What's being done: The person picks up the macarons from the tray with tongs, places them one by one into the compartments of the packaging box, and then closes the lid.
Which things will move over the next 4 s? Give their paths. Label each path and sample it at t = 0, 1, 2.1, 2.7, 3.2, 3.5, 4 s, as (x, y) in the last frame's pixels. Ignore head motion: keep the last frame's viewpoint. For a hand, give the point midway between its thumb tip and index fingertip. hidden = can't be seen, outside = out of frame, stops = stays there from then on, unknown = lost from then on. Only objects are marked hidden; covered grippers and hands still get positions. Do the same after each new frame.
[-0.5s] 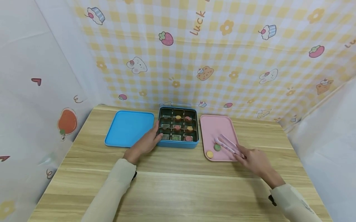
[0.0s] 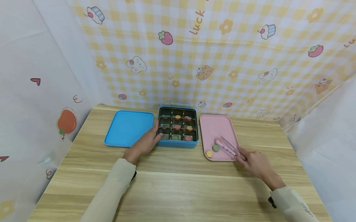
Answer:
pink tongs: (231, 150) (227, 142) (202, 127) (184, 123) stops
pink macaron: (217, 140) (215, 132) (190, 116) (174, 115) (169, 114) (169, 115) (166, 117)
right hand: (236, 154) (230, 148) (203, 131) (186, 128) (181, 127) (179, 126) (183, 125)

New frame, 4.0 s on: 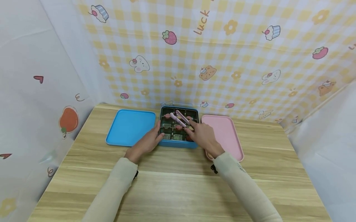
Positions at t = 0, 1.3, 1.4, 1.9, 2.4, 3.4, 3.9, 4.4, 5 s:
pink tongs: (184, 121) (228, 145) (230, 148) (233, 156) (233, 156) (222, 140) (212, 136) (203, 133) (193, 130)
green macaron: (217, 149) (217, 149) (217, 149) (218, 148) (217, 147) (207, 130) (198, 125) (189, 124) (181, 122)
right hand: (185, 125) (231, 149) (234, 152) (238, 161) (237, 160) (225, 145) (215, 140) (206, 138) (197, 135)

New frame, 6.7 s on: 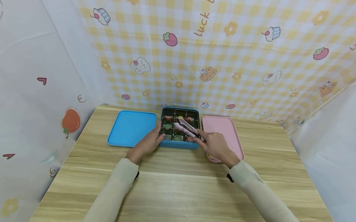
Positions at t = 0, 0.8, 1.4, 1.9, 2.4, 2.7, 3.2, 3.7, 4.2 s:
pink tongs: (190, 129) (221, 146) (229, 160) (227, 159) (226, 151) (225, 146) (216, 141) (203, 135) (189, 135)
yellow macaron: (211, 155) (211, 155) (211, 153) (211, 153) (211, 144) (209, 138) (201, 131) (189, 128) (176, 129)
right hand: (193, 135) (223, 151) (232, 164) (230, 163) (230, 157) (228, 152) (220, 146) (207, 141) (193, 140)

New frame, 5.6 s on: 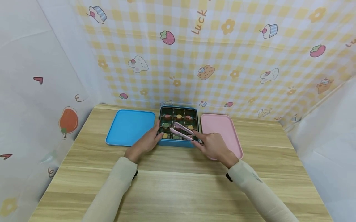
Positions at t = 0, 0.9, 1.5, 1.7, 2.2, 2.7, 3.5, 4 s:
pink tongs: (187, 133) (221, 137) (223, 141) (224, 141) (224, 142) (224, 143) stops
right hand: (191, 138) (223, 142) (226, 148) (227, 151) (226, 153) (225, 152) (226, 148) (219, 132)

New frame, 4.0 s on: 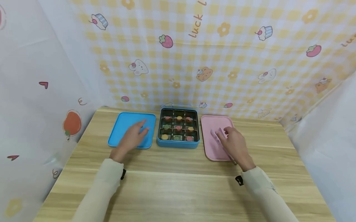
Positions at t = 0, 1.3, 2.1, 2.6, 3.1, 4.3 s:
blue box lid: (132, 130) (132, 130) (132, 130) (133, 130) (130, 132) (127, 125)
left hand: (144, 124) (111, 123) (110, 123) (109, 125) unknown
right hand: (219, 132) (161, 121) (147, 128) (144, 131) (145, 133) (147, 130)

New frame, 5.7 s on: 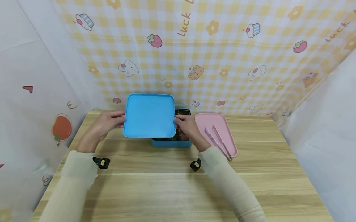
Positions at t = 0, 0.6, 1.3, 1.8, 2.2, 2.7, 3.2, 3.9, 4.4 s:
blue box lid: (150, 116) (159, 112) (165, 108) (169, 113) (170, 115) (171, 115) (172, 116) (172, 119) (173, 122)
left hand: (123, 114) (131, 109) (136, 108) (141, 112) (142, 110) (147, 110) (148, 112) (149, 115) (150, 119)
right hand: (170, 118) (180, 118) (187, 110) (190, 110) (189, 113) (190, 112) (190, 114) (189, 116) (189, 119)

